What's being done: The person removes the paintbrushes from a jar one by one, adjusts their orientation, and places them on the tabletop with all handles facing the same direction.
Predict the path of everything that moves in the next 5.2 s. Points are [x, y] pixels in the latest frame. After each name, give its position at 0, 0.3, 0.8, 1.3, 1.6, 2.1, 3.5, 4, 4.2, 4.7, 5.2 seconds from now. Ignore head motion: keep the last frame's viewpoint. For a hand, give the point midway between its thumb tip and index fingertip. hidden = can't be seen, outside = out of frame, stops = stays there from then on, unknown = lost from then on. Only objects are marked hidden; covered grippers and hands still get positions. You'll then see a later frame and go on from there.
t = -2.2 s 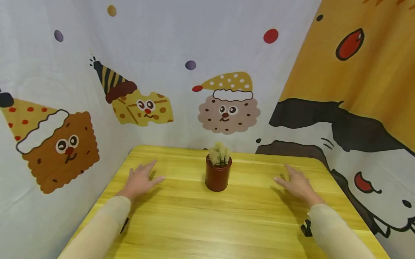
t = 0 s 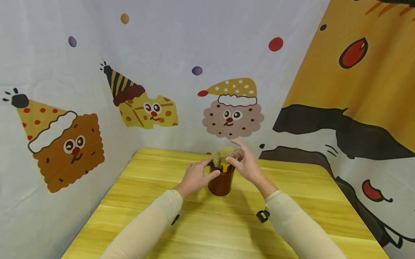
paintbrush with orange handle: [226, 164] [230, 147] [255, 141] [261, 167] [252, 184] [245, 192] [242, 196] stops
right hand: [229, 149] [239, 133] [271, 126] [271, 152] [258, 166] [250, 175] [247, 182] [248, 181] [248, 181] [250, 175] [247, 161]

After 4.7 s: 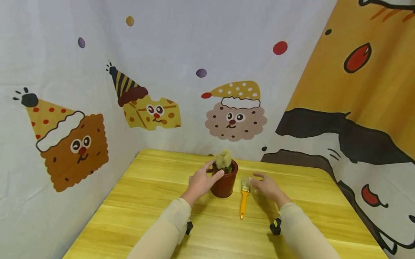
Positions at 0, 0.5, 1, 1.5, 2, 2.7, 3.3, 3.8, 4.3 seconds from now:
paintbrush with orange handle: hidden hidden hidden hidden hidden hidden [229, 168] [244, 151] [265, 160]
right hand: [252, 177] [249, 163] [239, 166] [236, 163] [230, 162] [228, 162] [232, 154] [253, 137] [277, 145]

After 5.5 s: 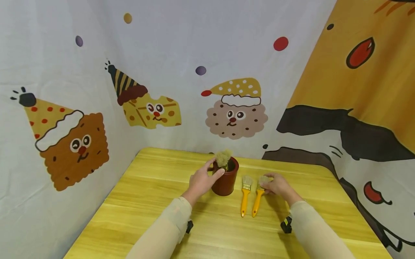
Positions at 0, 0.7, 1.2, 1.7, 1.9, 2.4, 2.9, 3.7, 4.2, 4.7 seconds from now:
right hand: [265, 181] [261, 181] [259, 181] [264, 177] [262, 169] [243, 151] [234, 157] [229, 161] stops

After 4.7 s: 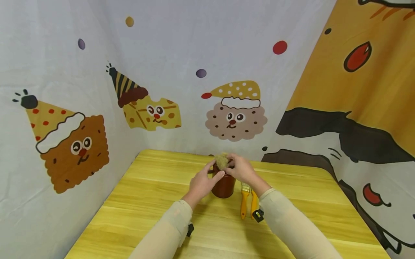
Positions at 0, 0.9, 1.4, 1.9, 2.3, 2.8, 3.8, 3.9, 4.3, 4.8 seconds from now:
paintbrush with orange handle: hidden hidden hidden [232, 162] [237, 154] [262, 153] [259, 174] [259, 174] [255, 186] [252, 191]
right hand: [226, 164] [226, 164] [224, 162] [229, 155] [243, 140] [271, 141] [269, 161] [268, 163] [263, 172] [259, 176]

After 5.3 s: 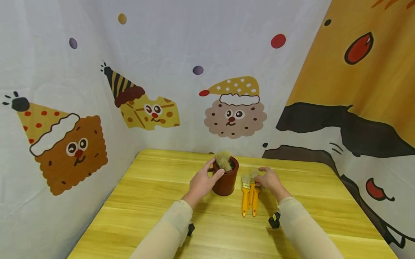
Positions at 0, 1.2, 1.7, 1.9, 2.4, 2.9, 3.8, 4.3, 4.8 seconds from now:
paintbrush with orange handle: [252, 189] [262, 193] [263, 194] [264, 193] [260, 192] stops
paintbrush with orange handle: hidden hidden hidden hidden hidden hidden [227, 158] [272, 158] [279, 191]
right hand: [259, 174] [268, 178] [267, 180] [269, 180] [264, 177] [236, 158] [234, 145] [279, 142] [283, 172]

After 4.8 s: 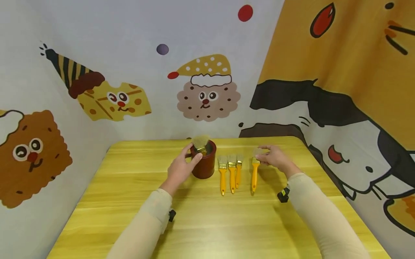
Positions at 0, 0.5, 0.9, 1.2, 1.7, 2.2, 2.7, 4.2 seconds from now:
paintbrush with orange handle: [255, 170] [245, 172] [244, 172] [243, 172] [243, 172] [244, 171] hidden hidden
right hand: [259, 152] [249, 158] [247, 160] [247, 160] [247, 160] [247, 149] [204, 140] [199, 140]

